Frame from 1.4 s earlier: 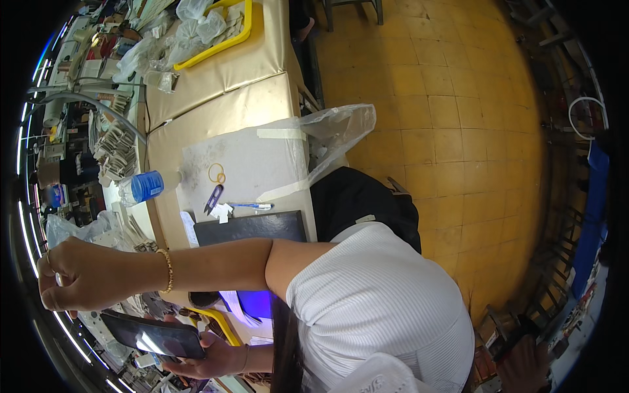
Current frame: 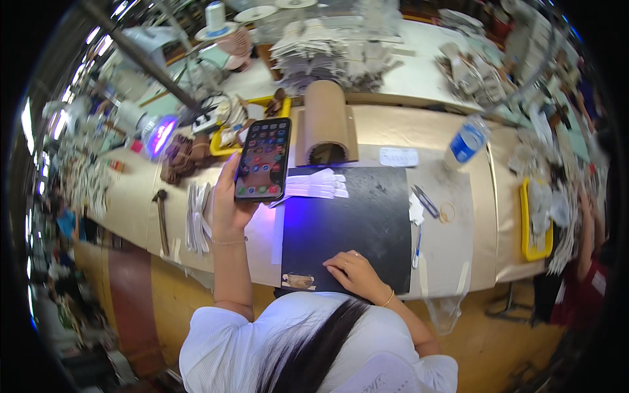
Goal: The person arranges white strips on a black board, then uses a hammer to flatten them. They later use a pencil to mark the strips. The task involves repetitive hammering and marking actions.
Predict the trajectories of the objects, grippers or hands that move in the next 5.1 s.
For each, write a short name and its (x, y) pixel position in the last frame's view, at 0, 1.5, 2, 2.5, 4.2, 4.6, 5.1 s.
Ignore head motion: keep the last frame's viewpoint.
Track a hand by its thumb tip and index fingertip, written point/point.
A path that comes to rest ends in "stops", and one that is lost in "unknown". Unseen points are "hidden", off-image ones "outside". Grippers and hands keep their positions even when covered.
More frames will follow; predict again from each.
black smartphone: (263, 159) (256, 82) stops
left hand: (232, 157)/(255, 151) (232, 61)/(239, 66) (253, 51)/(257, 41) (456, 193)/(465, 181) (499, 272)/(512, 268) (550, 251)/(559, 251) (542, 256)/(556, 253)
right hand: (330, 269)/(327, 266) (337, 264)/(335, 259) (349, 260)/(345, 254) (494, 271)/(491, 265) (539, 275)/(537, 274) (536, 261)/(539, 267) (539, 254)/(545, 259)

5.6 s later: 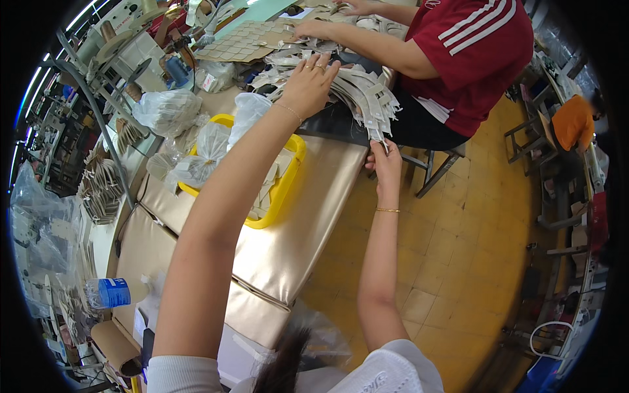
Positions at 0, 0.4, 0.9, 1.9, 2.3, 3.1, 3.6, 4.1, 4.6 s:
scuffed black board: (336, 110) (340, 107) (342, 129) (393, 169) (451, 239) (299, 358) (200, 391) (197, 372) (197, 368)
pile of curved off-white fabric pieces: (339, 84) (335, 82) (326, 88) (335, 100) (331, 116) hidden hidden (266, 202) (266, 202)
bunch of white strips: (153, 386) (153, 386) (153, 386) (153, 386) (153, 386) (153, 386) (158, 373) (166, 386) outside
left hand: (326, 92)/(338, 61) (324, 82)/(334, 65) (302, 81)/(315, 62) (312, 93)/(321, 72) (326, 125)/(341, 99) (180, 385)/(202, 362) (164, 379)/(149, 368) outside/(166, 383) outside
right hand: (372, 136)/(373, 138) (363, 134)/(362, 144) (391, 173)/(385, 169) (442, 206)/(436, 193) (488, 285)/(495, 260) outside outside outside/(197, 387) (203, 378)/(196, 360)

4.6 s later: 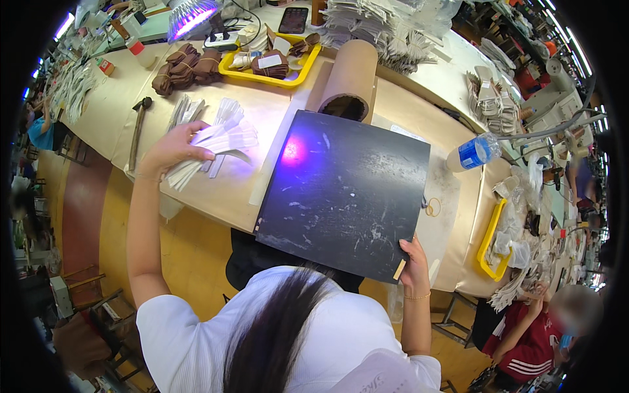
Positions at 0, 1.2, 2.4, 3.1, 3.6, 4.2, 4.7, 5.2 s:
scuffed black board: (344, 195) (330, 194) stops
bunch of white strips: (214, 143) (406, 194) (283, 181) (244, 169) (266, 179) (248, 177) (260, 170) (228, 165)
single white strip: hidden hidden hidden hidden (333, 171) (302, 155) (305, 151) (298, 148)
left hand: (213, 159)/(216, 134) (364, 216)/(359, 176) (303, 184)/(306, 179) (260, 160)/(262, 153) (288, 172)/(298, 150) (263, 161)/(268, 155) (278, 156)/(280, 153) (248, 158)/(250, 154)
right hand: (401, 239)/(399, 220) (390, 190)/(392, 167) (332, 168)/(337, 158) (341, 149)/(345, 150) (371, 175)/(373, 177) (332, 157)/(337, 159) (327, 151)/(335, 145) (344, 172)/(343, 171)

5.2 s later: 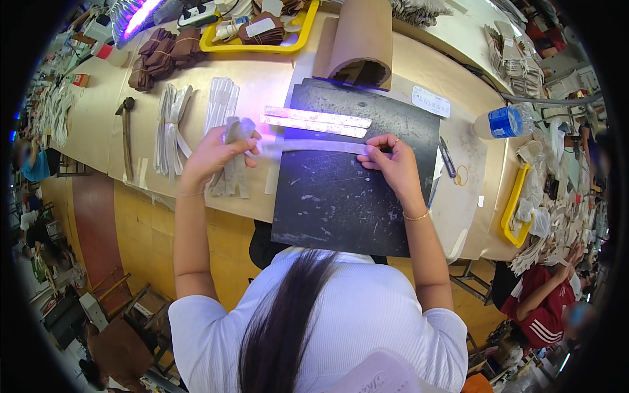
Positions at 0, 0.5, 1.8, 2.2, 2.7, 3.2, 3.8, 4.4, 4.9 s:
bunch of white strips: (234, 157) (279, 168) (261, 179) (267, 196) (262, 186) (274, 181) (222, 173) (282, 195) (255, 202)
single white strip: (316, 146) (315, 134) (310, 133) stops
single white strip: hidden hidden hidden (318, 177) (310, 164) (312, 154) (306, 152) stops
single white strip: hidden hidden hidden hidden hidden hidden (306, 179) (307, 162) (305, 161)
left hand: (256, 145)/(257, 138) (300, 161)/(299, 145) (283, 166)/(283, 159) (288, 184)/(289, 178) (275, 167)/(277, 164) (290, 165)/(292, 163) (243, 158)/(245, 156) (303, 184)/(309, 180) (273, 186)/(278, 184)
right hand: (367, 145)/(365, 144) (356, 141)/(361, 141) (358, 158)/(363, 148) (353, 174)/(349, 170) (353, 172)/(355, 168) (351, 162)/(356, 154) (355, 178)/(354, 177) (350, 169)/(355, 164) (346, 191)/(347, 189)

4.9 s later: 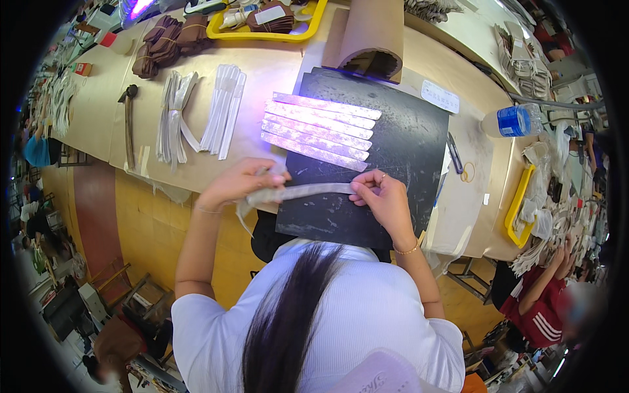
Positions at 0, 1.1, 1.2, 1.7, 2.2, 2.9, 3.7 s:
bunch of white strips: (260, 192) (292, 193) (300, 195) hidden hidden hidden hidden
single white strip: (307, 191) (305, 160) (310, 163) stops
single white strip: hidden hidden hidden (306, 196) (316, 191) (308, 201) (311, 183)
left hand: (280, 176)/(284, 174) (313, 189)/(318, 186) (322, 197)/(325, 192) (288, 186)/(286, 187) (305, 173)/(303, 172) (294, 204)/(287, 195) (307, 190)/(301, 169)
right hand: (353, 183)/(354, 181) (340, 181)/(344, 169) (333, 186)/(335, 176) (345, 194)/(349, 194) (353, 196)/(350, 187) (349, 206)/(350, 204) (352, 193)/(361, 190)

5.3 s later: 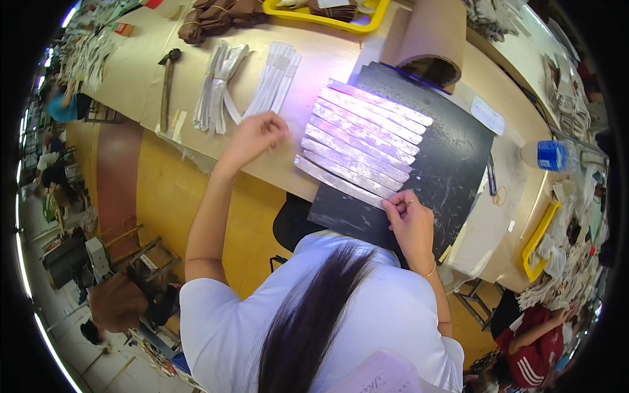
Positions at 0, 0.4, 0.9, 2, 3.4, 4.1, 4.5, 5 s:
bunch of white strips: (274, 82) (273, 83) (274, 76) (283, 58) (439, 184) (440, 189) (447, 173) (434, 176)
single white strip: hidden hidden hidden hidden hidden (464, 147) (477, 149) (477, 149)
single white strip: hidden hidden hidden hidden hidden hidden (454, 170) (454, 157)
left hand: (285, 135)/(281, 127) (291, 57)/(260, 47) (291, 78)/(283, 75) (290, 63)/(278, 53) (433, 170)/(436, 160) (429, 173)/(434, 168) (431, 147)/(440, 141) (412, 161)/(420, 147)
right hand: (384, 204)/(392, 205) (402, 192)/(409, 194) (405, 189)/(413, 191) (411, 196)/(417, 196) (458, 196)/(460, 192) (494, 150)/(493, 148) (488, 178)/(486, 177) (482, 164)/(483, 164)

